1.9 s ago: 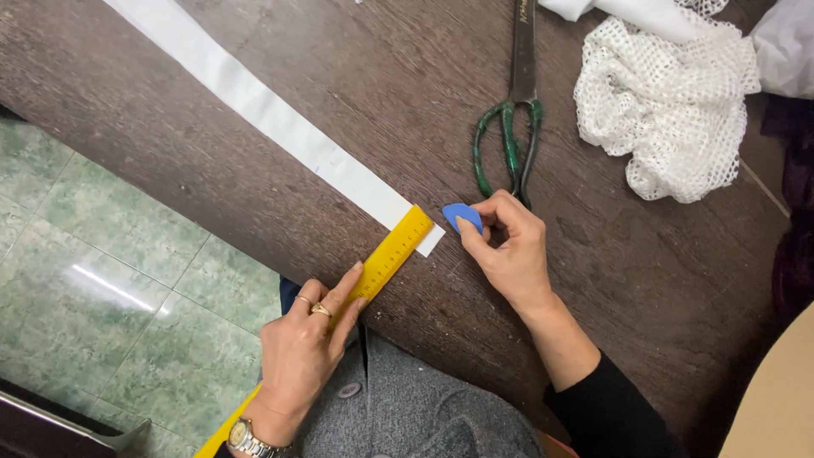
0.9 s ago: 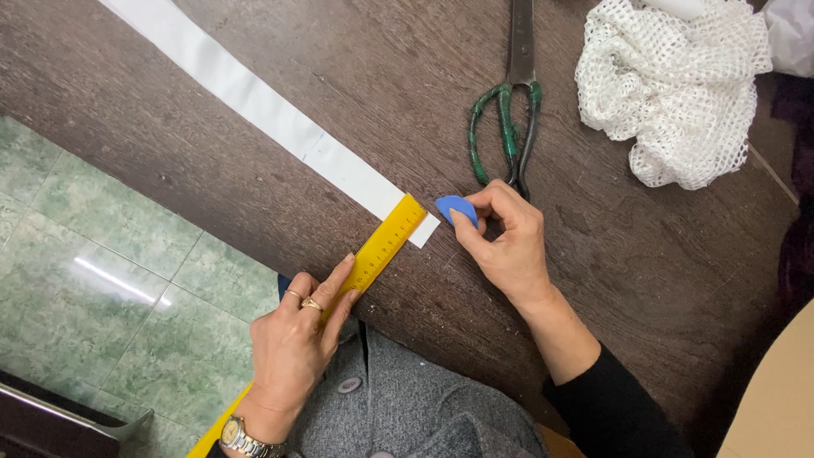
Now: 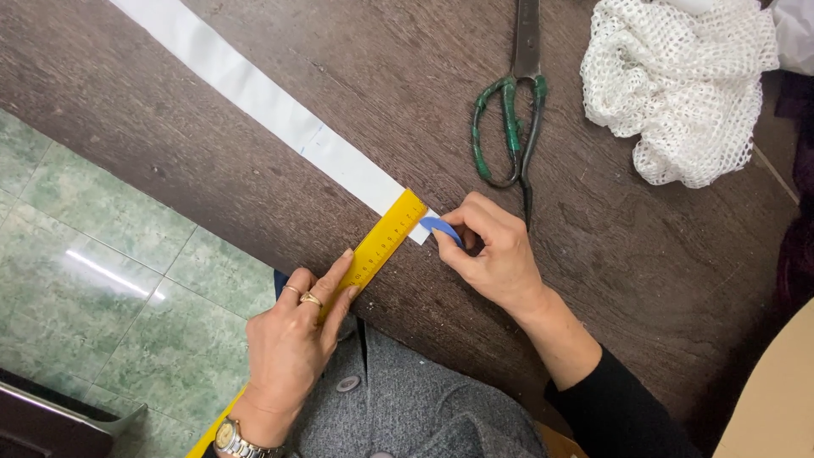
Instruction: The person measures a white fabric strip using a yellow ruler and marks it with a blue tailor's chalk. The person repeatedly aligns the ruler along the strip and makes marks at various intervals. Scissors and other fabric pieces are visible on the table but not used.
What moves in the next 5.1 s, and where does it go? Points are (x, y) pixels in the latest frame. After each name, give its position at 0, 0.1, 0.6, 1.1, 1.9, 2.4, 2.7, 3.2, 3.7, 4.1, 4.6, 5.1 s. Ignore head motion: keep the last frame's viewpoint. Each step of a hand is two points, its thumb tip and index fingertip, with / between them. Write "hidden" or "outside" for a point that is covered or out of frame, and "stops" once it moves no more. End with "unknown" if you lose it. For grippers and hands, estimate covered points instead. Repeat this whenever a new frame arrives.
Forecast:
yellow ruler: (346, 276) (346, 277) (347, 277) (347, 276) outside (191, 172) (236, 156) (254, 155) (262, 152) (261, 147) (261, 154) (292, 151)
blue tailor's chalk: (441, 229) (441, 228) (442, 230) (443, 232) (445, 311) (443, 301) (467, 303) (474, 316) (480, 322) (480, 321) (479, 323) (510, 319)
left hand: (349, 290)/(344, 252) (350, 290)/(345, 252) (350, 291)/(345, 251) (350, 289)/(343, 250) outside outside outside outside outside outside outside outside
right hand: (436, 229)/(443, 231) (436, 230)/(443, 230) (435, 230)/(444, 230) (438, 232)/(446, 235) (446, 313)/(450, 310) (440, 302)/(440, 295) (468, 304)/(475, 307) (475, 313)/(477, 319) (482, 318)/(485, 322) (482, 317)/(485, 323) (483, 320)/(483, 326) (513, 314)/(515, 322)

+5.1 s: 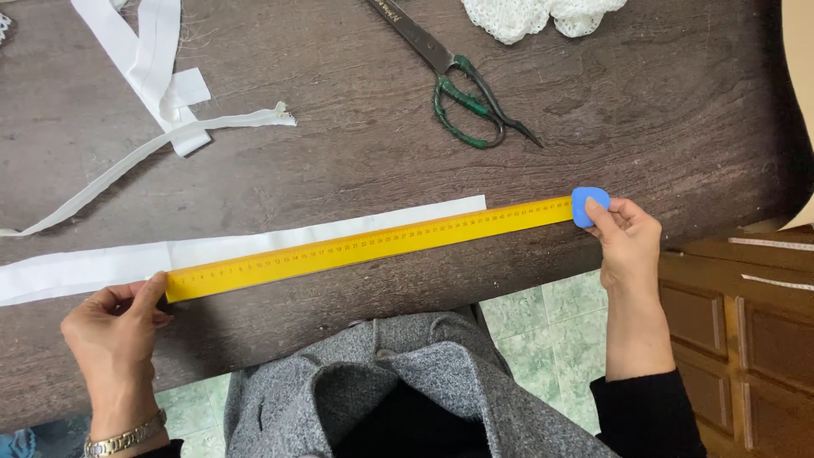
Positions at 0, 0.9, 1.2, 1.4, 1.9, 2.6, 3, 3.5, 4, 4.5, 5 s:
blue tailor's chalk: (590, 206) (589, 209) (589, 209) (589, 208) (589, 208) (589, 209) (588, 209) (589, 208) (589, 208) (589, 208) (509, 183)
left hand: (160, 274)/(157, 288) (165, 268)/(162, 286) (166, 268)/(163, 285) (166, 268)/(164, 284) (166, 267)/(164, 285) (167, 267)/(164, 285) (168, 267)/(165, 285) (169, 267)/(165, 285) (170, 267)/(167, 284) (171, 269)/(167, 287) (369, 283)/(361, 268)
right hand: (590, 201)/(595, 205) (588, 203)/(594, 205) (588, 204)/(593, 204) (588, 203)/(592, 205) (589, 203)/(592, 205) (588, 204)/(594, 204) (588, 203)/(592, 205) (588, 204)/(593, 206) (588, 204)/(593, 206) (588, 203)/(595, 206) (500, 188)/(510, 175)

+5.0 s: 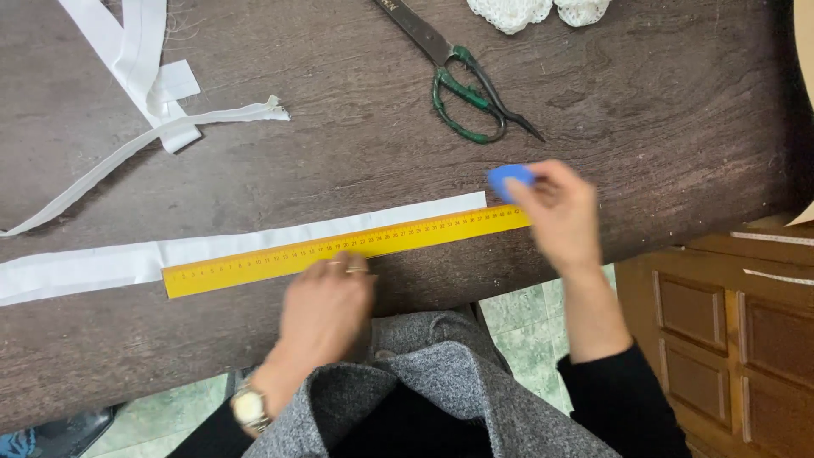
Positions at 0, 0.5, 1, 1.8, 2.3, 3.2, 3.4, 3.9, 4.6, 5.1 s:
blue tailor's chalk: (511, 181) (386, 220) (374, 223) (445, 205) (422, 213) (477, 201) (510, 192) (386, 195) (385, 206) (503, 188)
left hand: (367, 284)/(359, 267) (392, 267)/(386, 260) (400, 267)/(385, 261) (410, 265)/(428, 234) (414, 263)/(412, 257) (418, 260)/(448, 230) stops
right hand: (502, 186)/(511, 172) (385, 223)/(384, 216) (373, 226)/(375, 220) (451, 207)/(445, 202) (422, 215)/(418, 211) (480, 201)/(474, 200) (517, 193)/(511, 190) (389, 198)/(385, 193) (391, 212)/(385, 207) (507, 190)/(500, 187)

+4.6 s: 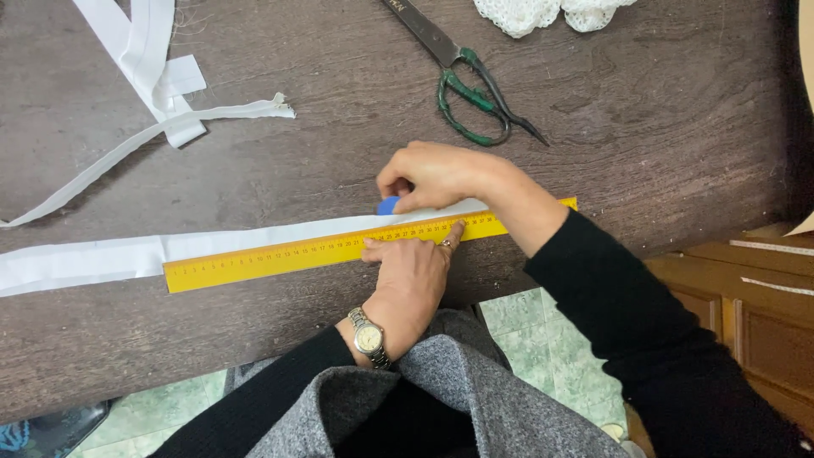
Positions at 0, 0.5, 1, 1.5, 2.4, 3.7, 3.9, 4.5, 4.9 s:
yellow ruler: (375, 243) (374, 242) (381, 244) (386, 247) (189, 398) (380, 276) stops
blue tailor's chalk: (392, 206) (510, 191) (539, 173) (536, 176) (525, 163) (494, 190) (478, 197) (403, 223) (394, 222)
left hand: (427, 255)/(456, 230) (422, 258)/(452, 230) (332, 249)/(326, 231) (163, 285)/(173, 295) outside/(2, 392) (388, 278)/(357, 251) stops
right hand: (398, 212)/(392, 207) (514, 193)/(507, 189) (542, 179)/(549, 170) (541, 181)/(545, 179) (530, 168)/(533, 158) (499, 193)/(498, 187) (484, 199)/(482, 193) (404, 226)/(398, 200) (395, 224)/(392, 201)

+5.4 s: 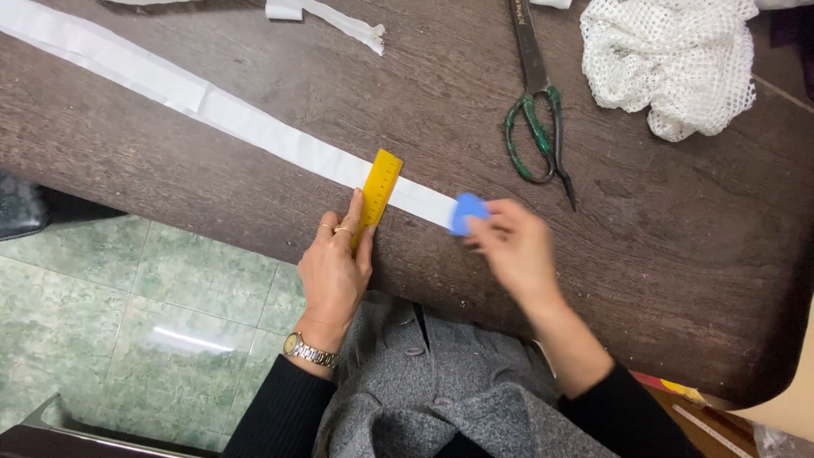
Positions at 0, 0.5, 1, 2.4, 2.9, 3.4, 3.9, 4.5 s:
yellow ruler: (366, 223) (367, 225) (365, 221) hidden outside outside outside outside
blue tailor's chalk: (468, 215) (400, 121) (408, 196) (338, 135) (355, 133) (350, 121) (395, 115) (373, 98)
long white fabric strip: (247, 122) (246, 123) (243, 120) (243, 127) (295, 124) (280, 128) (336, 128) (328, 125)
right hand: (471, 224)/(477, 209) (401, 127)/(409, 120) (408, 198)/(417, 177) (346, 138)/(353, 141) (364, 141)/(370, 143) (362, 126)/(375, 128) (405, 123)/(416, 122) (386, 106)/(395, 110)

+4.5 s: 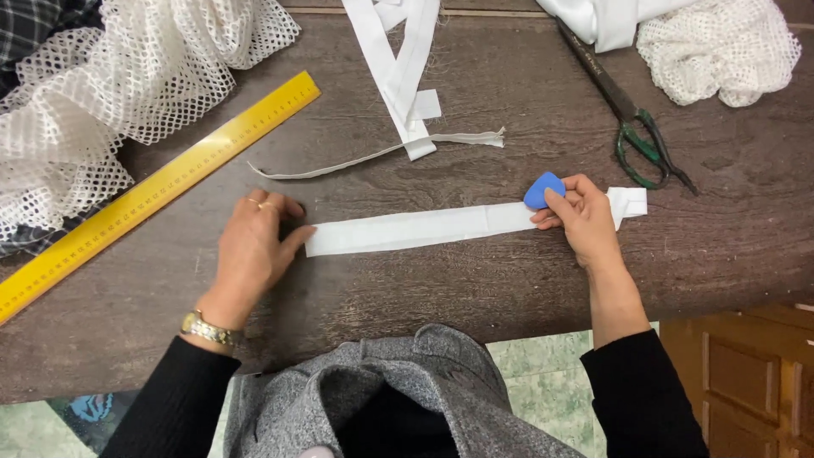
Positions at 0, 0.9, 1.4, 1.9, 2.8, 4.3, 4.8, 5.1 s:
blue tailor's chalk: (544, 192) (509, 160) stops
long white fabric strip: (483, 220) (483, 220) (481, 218) (474, 221) (462, 231) stops
left hand: (312, 236)/(298, 220) (321, 237)/(311, 232) (324, 246)/(316, 240) (314, 237)/(317, 226) (309, 250)/(293, 235) stops
right hand: (549, 191)/(551, 190) (506, 177)/(512, 163) (396, 234)/(384, 211) (377, 231)/(379, 226) (470, 235)/(472, 229) (469, 228)/(474, 225) stops

